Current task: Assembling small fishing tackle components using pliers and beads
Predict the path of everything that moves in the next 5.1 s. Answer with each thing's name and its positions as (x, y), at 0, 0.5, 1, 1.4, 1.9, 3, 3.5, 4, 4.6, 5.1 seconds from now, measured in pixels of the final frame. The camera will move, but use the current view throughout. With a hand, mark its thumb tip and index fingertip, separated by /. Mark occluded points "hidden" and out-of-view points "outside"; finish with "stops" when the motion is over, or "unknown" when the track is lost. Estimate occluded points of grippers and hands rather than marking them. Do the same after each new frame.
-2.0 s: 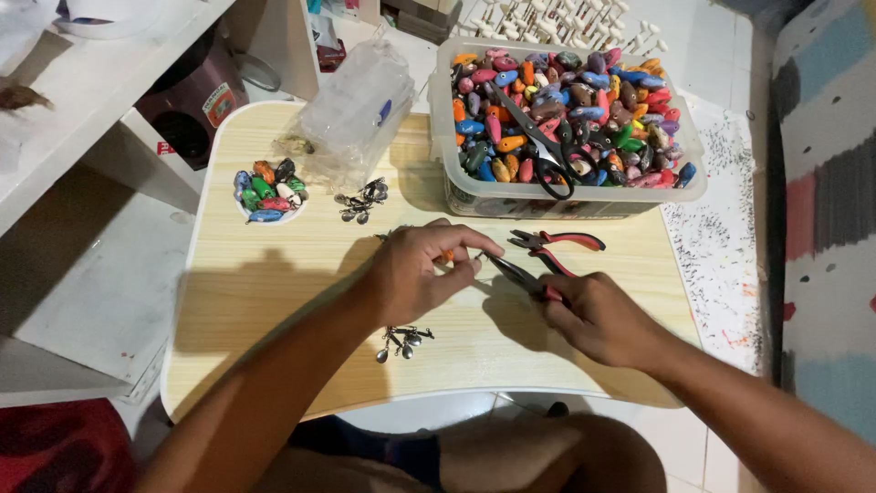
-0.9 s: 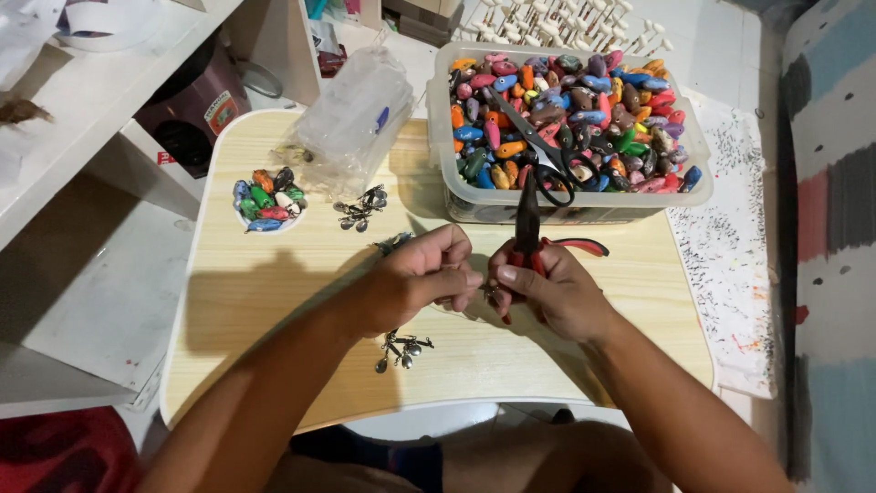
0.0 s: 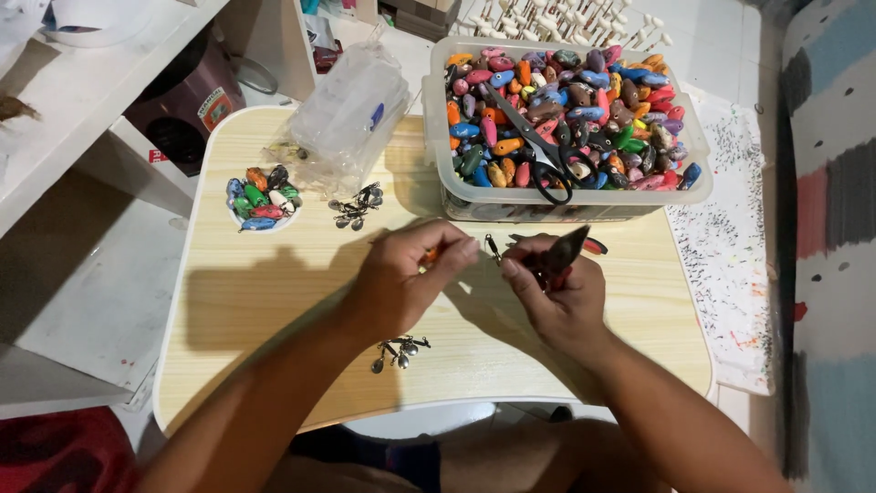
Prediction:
red-handled needle-nose pliers: (560, 260) (519, 263) (535, 273) (532, 277) (533, 278) (537, 260) (536, 271) (533, 249) (524, 238) (533, 247)
wire with swivel and spinner blade: (494, 251) (464, 270) (473, 274) (473, 277) (472, 280) (470, 281) (460, 267) (470, 276) (468, 280) (461, 267)
left hand: (472, 248)/(469, 268) (465, 251)/(471, 254) (473, 255)/(472, 261) (474, 252)/(468, 262) (475, 250)/(467, 265) (471, 246)/(466, 266) (462, 241)/(461, 253) (467, 257)/(463, 270) (468, 258)/(461, 271) (461, 239)/(458, 253)
right hand: (506, 265)/(507, 260) (506, 283)/(504, 274) (562, 284)/(551, 264) (554, 288)/(545, 268) (554, 286)/(549, 268) (564, 235)/(576, 230) (552, 275)/(559, 259) (533, 271)/(534, 266) (521, 254)/(529, 241) (531, 267)/(536, 246)

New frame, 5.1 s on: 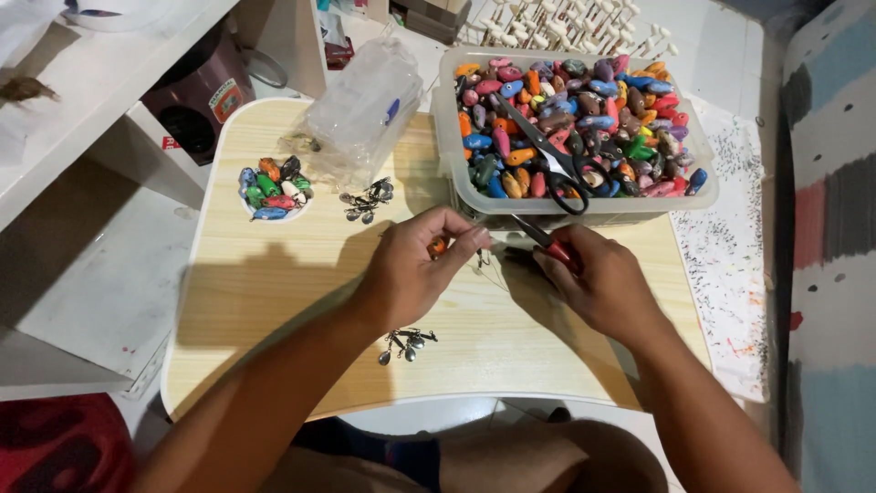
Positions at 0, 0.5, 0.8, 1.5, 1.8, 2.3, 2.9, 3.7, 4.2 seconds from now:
red-handled needle-nose pliers: (547, 244) (538, 247) (538, 262) (553, 227) (540, 249) (563, 283) (557, 292) (561, 290) (552, 294)
orange lure body bead: (438, 246) (439, 249) (437, 249) (456, 254) (458, 283) (457, 280) (456, 286) (455, 294) hidden
wire with swivel and spinner blade: (480, 260) (485, 266) (494, 262) (517, 259) (513, 299) (512, 269) (502, 277) (504, 278) (495, 285)
left hand: (482, 232)/(478, 247) (486, 235)/(480, 253) (486, 235)/(485, 244) (500, 265)/(495, 258) (501, 304)/(495, 297) (507, 280)/(521, 250) (501, 281)/(522, 264) (499, 292)/(525, 269) (493, 295)/(512, 279)
right hand: (546, 263)/(551, 243) (541, 274)/(546, 266) (493, 283)/(504, 270) (533, 252)/(528, 257) (528, 286)/(524, 292) (588, 310)/(564, 279) (573, 312)/(553, 299) (579, 309)/(560, 290) (568, 316)/(569, 322)

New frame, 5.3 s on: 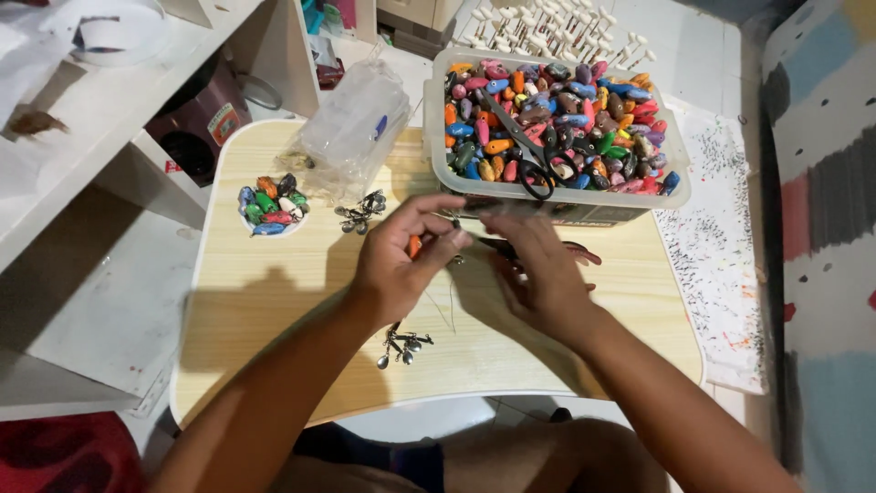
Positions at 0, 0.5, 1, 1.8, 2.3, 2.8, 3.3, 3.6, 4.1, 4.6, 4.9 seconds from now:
orange lure body bead: (413, 246) (396, 228) (417, 240) (456, 209) (460, 207) (449, 201) (446, 202) (448, 204) (440, 198) (442, 200) (454, 212)
wire with swivel and spinner blade: (456, 244) (440, 196) (469, 222) (485, 216) (479, 213) (469, 223) (469, 223) (467, 225) (462, 223) (461, 222) (464, 231)
left hand: (457, 238)/(467, 205) (442, 212)/(437, 179) (460, 238)/(453, 207) (465, 228)/(448, 211) (452, 220)/(457, 188) (440, 201)/(444, 178) (432, 205)/(442, 179) (431, 203)/(445, 178) (420, 196)/(437, 173) (423, 197)/(439, 175) (437, 210)/(453, 190)
right hand: (492, 254)/(479, 214) (456, 246)/(432, 240) (521, 220)/(507, 213) (498, 201)/(486, 184) (496, 216)/(488, 196) (481, 214)/(475, 198) (479, 227)/(478, 210) (475, 233)/(474, 216) (473, 233)/(472, 220) stops

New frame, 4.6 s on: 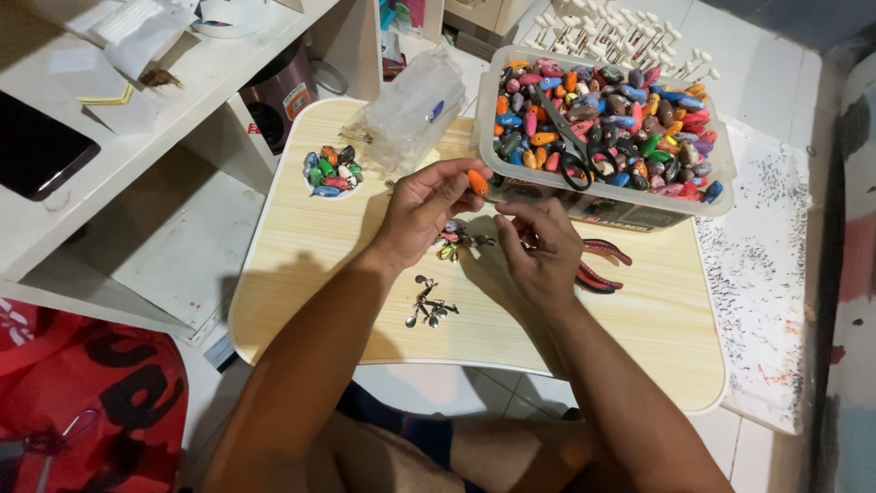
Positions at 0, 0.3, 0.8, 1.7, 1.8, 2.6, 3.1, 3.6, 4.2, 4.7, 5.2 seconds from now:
orange lure body bead: (478, 181) (488, 193) (488, 196) (488, 198) (488, 197) (490, 201) (487, 207) (489, 207) (494, 209) (512, 174) (490, 160)
wire with swivel and spinner blade: (493, 203) (495, 211) (495, 213) (494, 214) (494, 214) (497, 215) hidden hidden hidden (497, 202) (504, 239)
left hand: (460, 176)/(478, 159) (472, 188)/(489, 173) (474, 191)/(492, 177) (475, 192)/(493, 178) (474, 191)/(492, 177) (477, 193)/(494, 182) (478, 200)/(492, 191) (479, 203)/(492, 194) (481, 203)/(496, 194) (510, 183)/(516, 164) (511, 175)/(487, 149)
right hand: (499, 218)/(501, 206) (497, 217)/(500, 206) (496, 216)/(499, 208) (496, 218)/(499, 207) (496, 218)/(499, 208) (497, 219)/(499, 209) (487, 226)/(490, 216) (493, 226)/(497, 220) (486, 225)/(492, 218) (502, 209)/(504, 198) (502, 191)/(494, 189)

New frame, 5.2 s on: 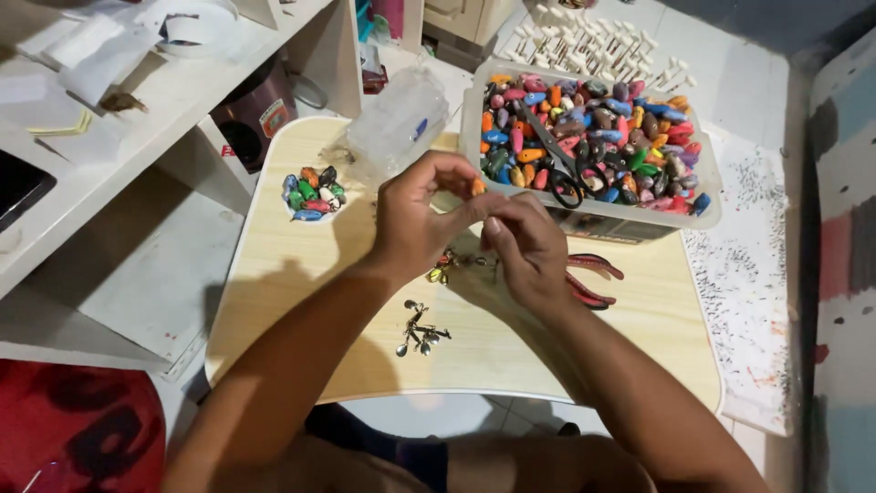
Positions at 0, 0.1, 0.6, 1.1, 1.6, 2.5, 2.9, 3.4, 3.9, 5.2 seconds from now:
orange lure body bead: (478, 188) (475, 188) (479, 192) (483, 185) (485, 192) (507, 219) (499, 235) (497, 233) (489, 222) (503, 218)
wire with swivel and spinner blade: (495, 267) hidden hidden hidden (487, 219) (478, 283) (470, 244) (475, 246) (461, 233) (514, 228)
left hand: (500, 202)/(475, 176) (498, 198)/(470, 177) (502, 203)/(479, 181) (478, 189)/(490, 168) (479, 194)/(490, 174) (510, 231)/(508, 211) (507, 240)/(506, 224) (505, 237)/(501, 224) (497, 229)/(496, 212) (493, 221)/(517, 204)
right hand: (491, 217)/(483, 215) (485, 221)/(477, 220) (477, 227)/(481, 225) (495, 220)/(487, 207) (489, 231)/(488, 218) (534, 210)/(533, 196) (545, 210)/(545, 206) (601, 189)/(603, 190) (603, 199)/(617, 193) (534, 230)/(529, 226)

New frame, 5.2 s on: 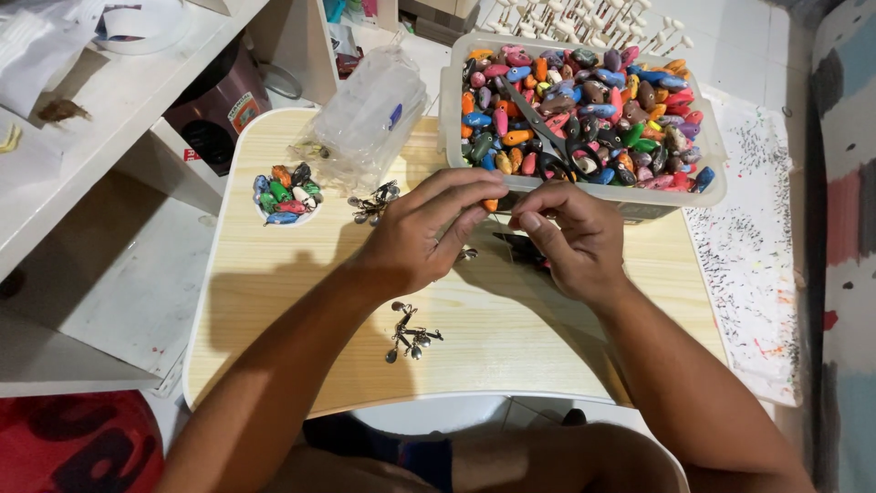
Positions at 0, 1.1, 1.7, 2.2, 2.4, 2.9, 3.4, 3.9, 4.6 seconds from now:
orange lure body bead: (490, 204) (478, 212) (483, 212) (474, 208) (479, 215) (478, 218) stops
wire with swivel and spinner blade: (504, 214) (495, 214) (496, 212) (497, 210) (497, 212) (496, 218) (458, 240) (452, 240) (448, 234)
left hand: (480, 209)/(505, 189) (486, 216)/(491, 197) (488, 214)/(492, 201) (480, 209)/(484, 197) (485, 217)/(489, 204) (479, 221)/(484, 207) (487, 233)/(492, 215) (483, 230)/(485, 220) (481, 230)/(481, 224)
right hand: (525, 215)/(519, 210) (505, 216)/(496, 204) (503, 215)/(498, 207) (511, 210)/(505, 204) (505, 217)/(499, 209) (506, 218)/(504, 212) (500, 222)/(502, 223) (513, 226)/(509, 226) (524, 224)/(514, 225)

